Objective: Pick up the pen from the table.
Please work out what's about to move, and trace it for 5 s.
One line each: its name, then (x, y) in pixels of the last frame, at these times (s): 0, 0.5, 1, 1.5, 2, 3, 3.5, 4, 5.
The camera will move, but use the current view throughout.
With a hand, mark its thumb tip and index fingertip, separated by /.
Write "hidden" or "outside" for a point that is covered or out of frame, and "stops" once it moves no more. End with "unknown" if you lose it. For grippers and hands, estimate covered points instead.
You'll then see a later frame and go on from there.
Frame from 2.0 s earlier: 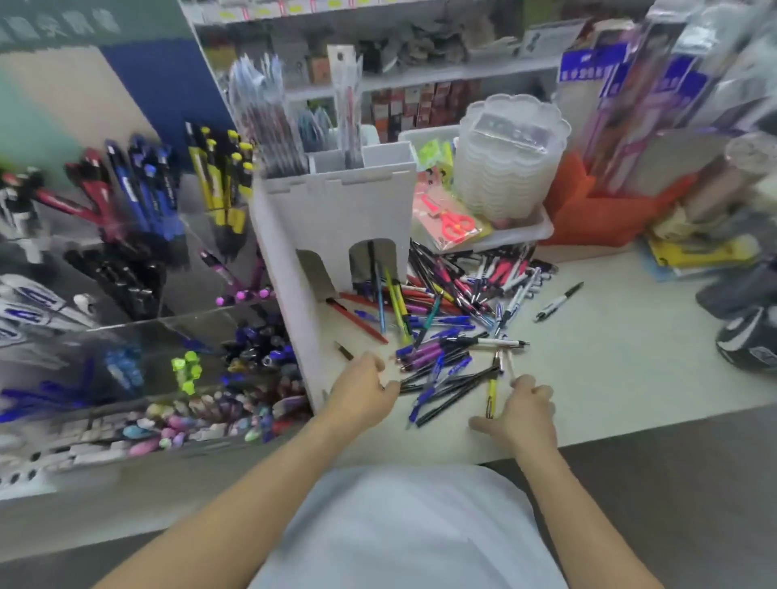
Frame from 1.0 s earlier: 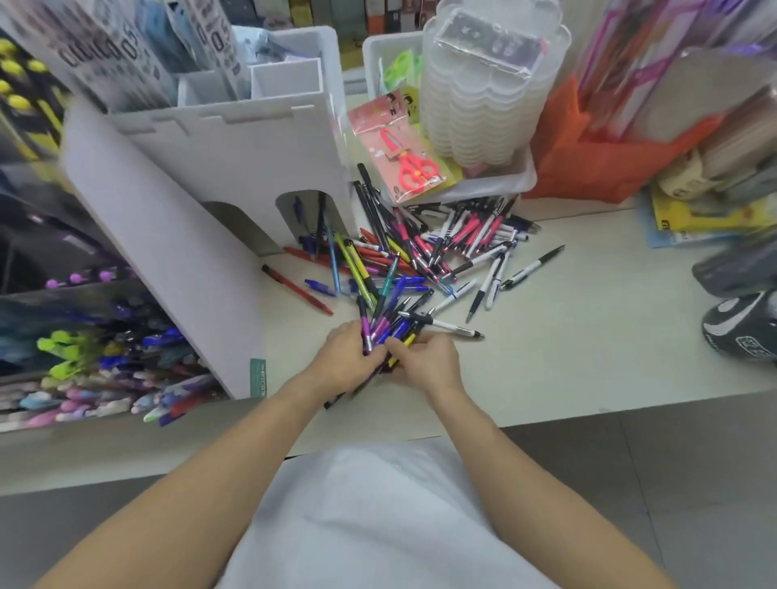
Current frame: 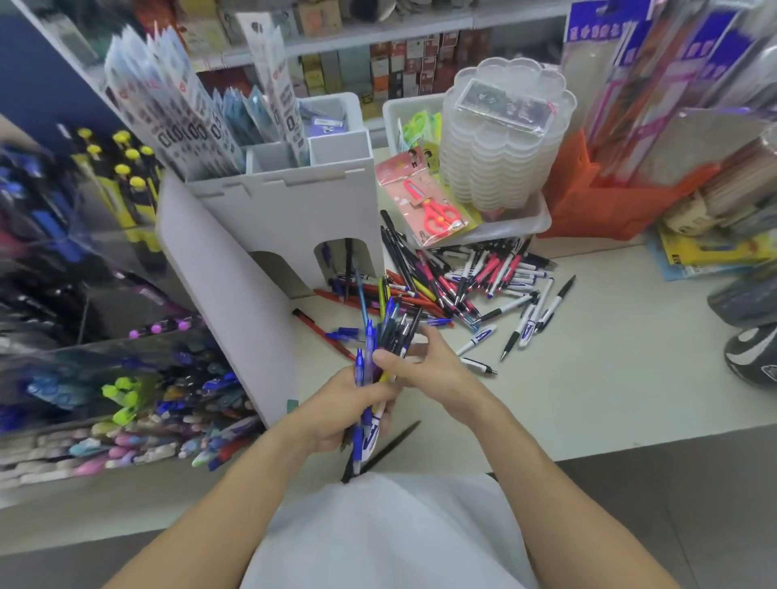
bunch of assorted pens: (376, 383) (385, 419) (374, 436) (345, 455) (324, 452) (311, 460) (317, 447) (319, 424) (240, 483)
bunch of blue pens: (363, 395) (369, 439) (355, 450) (324, 460) (308, 466) (328, 458) (339, 456) (380, 390) (337, 438)
bunch of black pens: (375, 432) (383, 432) (374, 423) (348, 419) (331, 417) (318, 438) (318, 397) (311, 399) (240, 447)
white pen with blue logo: (370, 437) (398, 468) (382, 461) (358, 471) (345, 455) (333, 471) (331, 453) (328, 436) (243, 503)
yellow and black pen: hidden (387, 419) (373, 426) (344, 449) (323, 446) hidden hidden (305, 446) (230, 497)
left hand: (399, 391)/(399, 392) (414, 445)/(421, 422) (409, 450)/(412, 434) (375, 459)/(387, 437) (350, 461)/(363, 440) (327, 416)/(359, 410) (321, 407)/(343, 396) (340, 403)/(343, 409) (267, 508)/(287, 470)
right hand: (371, 350)/(399, 331) (377, 356)/(390, 320) (363, 387)/(375, 342) (368, 407)/(360, 366) (371, 312)/(371, 297) (305, 426)/(311, 400) (322, 442)/(326, 436) (369, 370)/(379, 378) (304, 410)/(305, 410)

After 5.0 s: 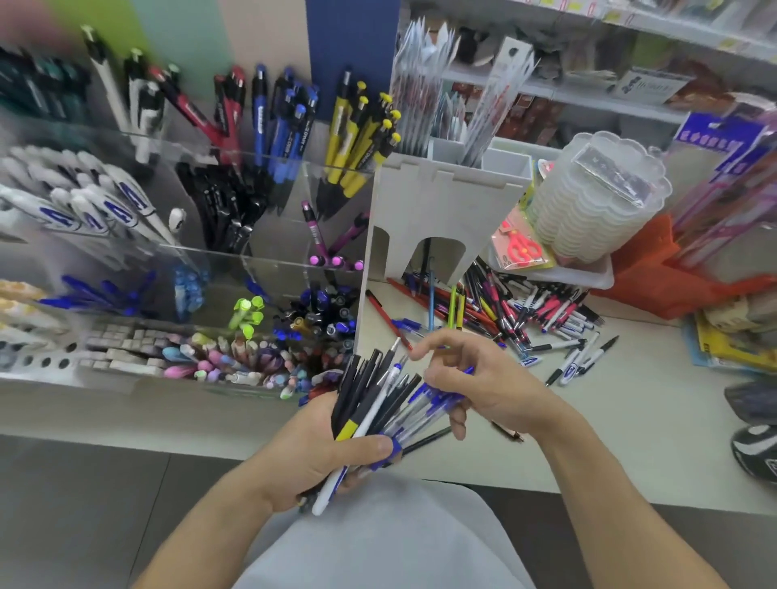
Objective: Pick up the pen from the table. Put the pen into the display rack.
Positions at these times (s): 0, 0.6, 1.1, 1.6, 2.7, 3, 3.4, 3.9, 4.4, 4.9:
bunch of assorted pens: (358, 419) (66, 378) (19, 380) (1, 379) (93, 404) (173, 429) (208, 443) (214, 435) (231, 429) (197, 378)
bunch of blue pens: (419, 410) (254, 274) (124, 287) stops
bunch of black pens: (358, 389) (35, 365) outside outside (114, 390) (191, 425) (221, 427) (233, 422) (247, 411) (293, 291)
bunch of purple pens: hidden hidden hidden hidden hidden hidden (239, 432) (242, 434) (262, 422) (197, 342)
white pen with blue logo: (358, 437) (86, 390) (41, 389) (20, 385) (95, 410) (183, 441) (207, 462) (217, 438) (238, 429) (187, 367)
yellow and black pen: (348, 429) (67, 391) (24, 395) (6, 393) (73, 431) (160, 444) (181, 458) (182, 450) (197, 454) (177, 390)
left hand: (395, 444)/(391, 421) (141, 371)/(128, 380) (76, 360)/(59, 389) (51, 355)/(42, 392) (111, 387)/(144, 382) (207, 414)/(228, 416) (234, 433)/(263, 426) (231, 423)/(266, 421) (237, 397)/(286, 417) (226, 359)/(252, 378)
right hand: (421, 373)/(421, 373) (247, 253)/(243, 267) (84, 287)/(92, 270) (97, 291)/(89, 259) (101, 353)/(108, 286) (147, 364)/(142, 333) (216, 380)/(211, 358) (231, 336)/(224, 338) (238, 338)/(237, 337) (349, 288)/(358, 282)

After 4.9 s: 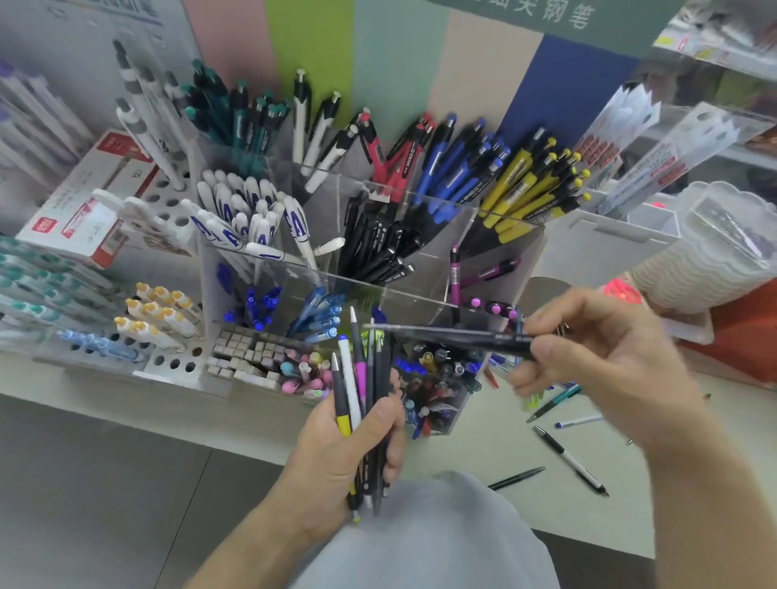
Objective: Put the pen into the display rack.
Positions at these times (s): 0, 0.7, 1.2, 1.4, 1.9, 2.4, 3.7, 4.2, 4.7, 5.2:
bunch of assorted pens: (362, 413) (342, 393) (388, 414) (389, 415) (401, 447) (402, 452) (345, 405) (361, 405) (297, 368) (278, 345)
bunch of black pens: (467, 340) (407, 369) (446, 414) (458, 435) (485, 428) (534, 379) (484, 431) (459, 382) (466, 279) (385, 235)
bunch of purple pens: (361, 376) hidden hidden hidden (414, 461) (419, 440) (354, 386) (334, 387) (314, 388) (297, 369)
white pen with blue logo: (352, 401) (330, 380) (383, 407) (381, 414) (404, 441) (405, 458) (343, 405) (368, 405) (299, 377) (283, 360)
yellow and black pen: (344, 423) (329, 408) (367, 438) (369, 434) (382, 456) (381, 462) (332, 417) (348, 421) (284, 372) (267, 355)
left hand: (404, 402)/(401, 415) (379, 376)/(371, 378) (423, 420)/(416, 410) (422, 413)/(422, 418) (440, 441)/(439, 440) (434, 448)/(436, 458) (396, 381)/(387, 417) (398, 398)/(404, 419) (340, 349)/(358, 340) (321, 324)/(332, 350)
right hand: (534, 347)/(542, 341) (450, 389)/(428, 379) (445, 383)/(442, 348) (468, 365)/(449, 352) (416, 393)/(436, 358) (559, 301)/(525, 315) (420, 455)/(444, 458) (478, 321)/(458, 366) (448, 260)/(447, 282) (354, 253)/(408, 204)

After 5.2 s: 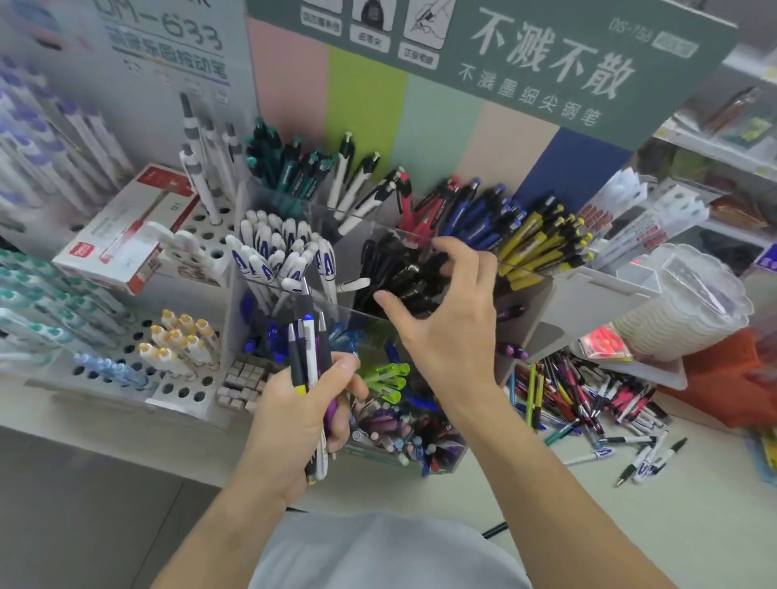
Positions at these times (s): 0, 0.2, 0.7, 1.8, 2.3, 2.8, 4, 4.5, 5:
bunch of assorted pens: (311, 376) (316, 374) (336, 384) (395, 428) (416, 409) (448, 372) (480, 321) (429, 323) (406, 362)
bunch of purple pens: (328, 401) (330, 398) (352, 402) (494, 407) (451, 453) (497, 468) (535, 319) (492, 320) (492, 327)
white pen with blue logo: (314, 391) (318, 389) (336, 392) (396, 428) (418, 409) (457, 367) (485, 320) (435, 318) (416, 368)
yellow and black pen: (300, 386) (303, 386) (321, 397) (357, 445) (380, 415) (406, 382) (430, 324) (385, 331) (364, 372)
left hand: (353, 358)/(360, 383) (353, 356)/(362, 375) (371, 357)/(380, 352) (420, 377)/(445, 368) (445, 372)/(464, 370) (493, 396)/(491, 402) (522, 350)/(515, 324) (468, 323)/(476, 307) (416, 311)/(448, 345)
right hand: (382, 292)/(433, 251) (387, 307)/(431, 264) (394, 277)/(397, 240) (501, 356)/(491, 374) (430, 403)/(419, 412) (477, 428)/(483, 458) (513, 309)/(527, 274) (482, 321)/(509, 290) (446, 375)/(451, 385)

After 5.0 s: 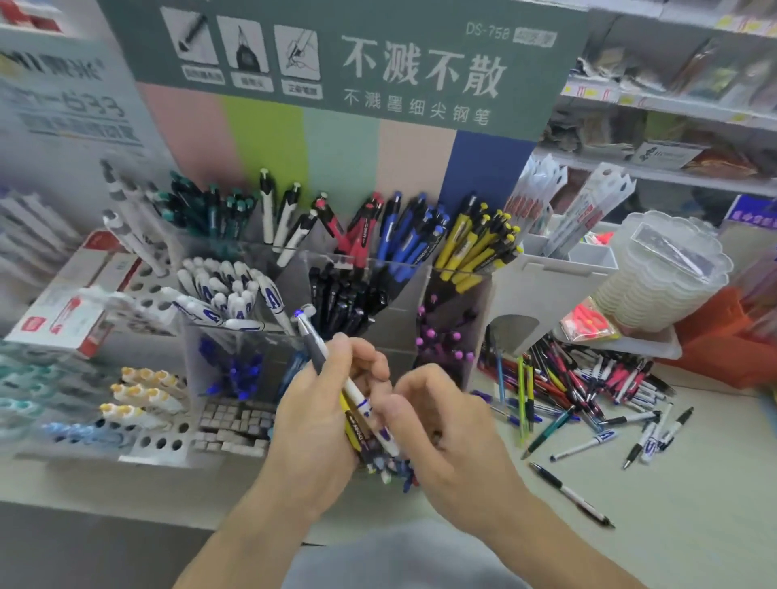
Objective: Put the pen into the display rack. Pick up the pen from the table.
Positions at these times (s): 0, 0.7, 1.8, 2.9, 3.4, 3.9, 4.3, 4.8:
white pen with blue logo: (352, 391) (292, 291) (278, 303) hidden hidden hidden hidden hidden
yellow and black pen: (334, 395) (211, 373) (503, 220) (487, 251) stops
slim black pen: (515, 523) (515, 523) (515, 523) (595, 468) hidden hidden hidden hidden
bunch of red, blue and black pens: (534, 383) (534, 383) (534, 383) (534, 383) (532, 381) (529, 404) (532, 423) (522, 429)
left hand: (347, 333)/(384, 362) (219, 362)/(242, 351) (292, 312)/(281, 283) (509, 441)/(485, 423) (510, 358)/(455, 373) (521, 400)/(516, 403) (495, 373)/(473, 367) (499, 349)/(490, 364)
right hand: (379, 394)/(392, 402) (289, 288)/(293, 282) (492, 232)/(530, 188) (575, 461)/(573, 461) (591, 364)/(592, 359) (547, 416)/(542, 378) (532, 388)/(534, 372) (512, 377)/(512, 364)

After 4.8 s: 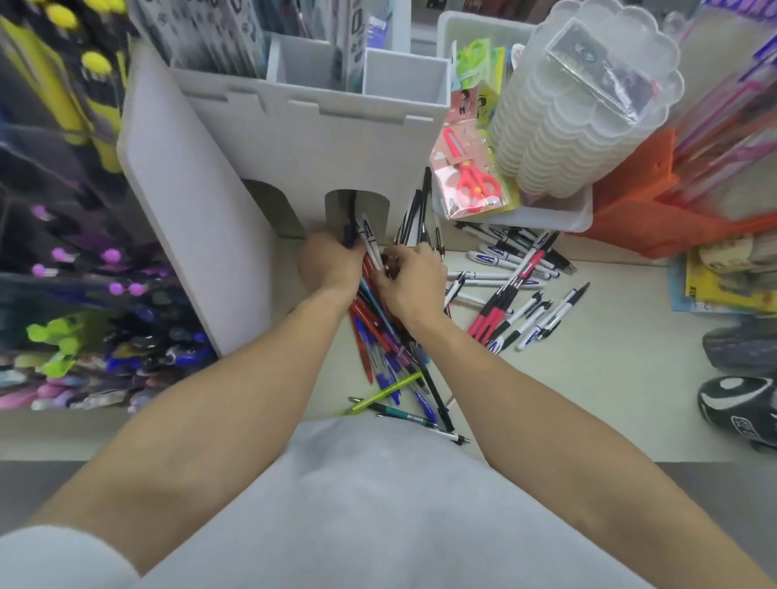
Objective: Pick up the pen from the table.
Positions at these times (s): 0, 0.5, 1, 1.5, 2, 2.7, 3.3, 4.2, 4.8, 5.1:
bunch of red, blue and black pens: (382, 328) (380, 351) (366, 355) (378, 344) (376, 337) (367, 302) (399, 369) (393, 383) (400, 402) (384, 388)
left hand: (363, 233)/(354, 252) (354, 329)/(343, 298) (348, 321)/(338, 333) (392, 309)/(374, 326) (383, 300)/(376, 307) (380, 267)/(374, 260) (432, 345)/(433, 331) (419, 371)/(405, 371) (438, 422)/(428, 406) (416, 391)/(408, 373)
right hand: (379, 268)/(386, 250) (352, 263)/(392, 260) (346, 315)/(367, 302) (373, 352)/(396, 304) (368, 341)/(368, 314) (399, 295)/(407, 264) (528, 252)/(509, 250) (385, 410)/(412, 420) (393, 347)/(407, 313) (441, 355)/(440, 338)

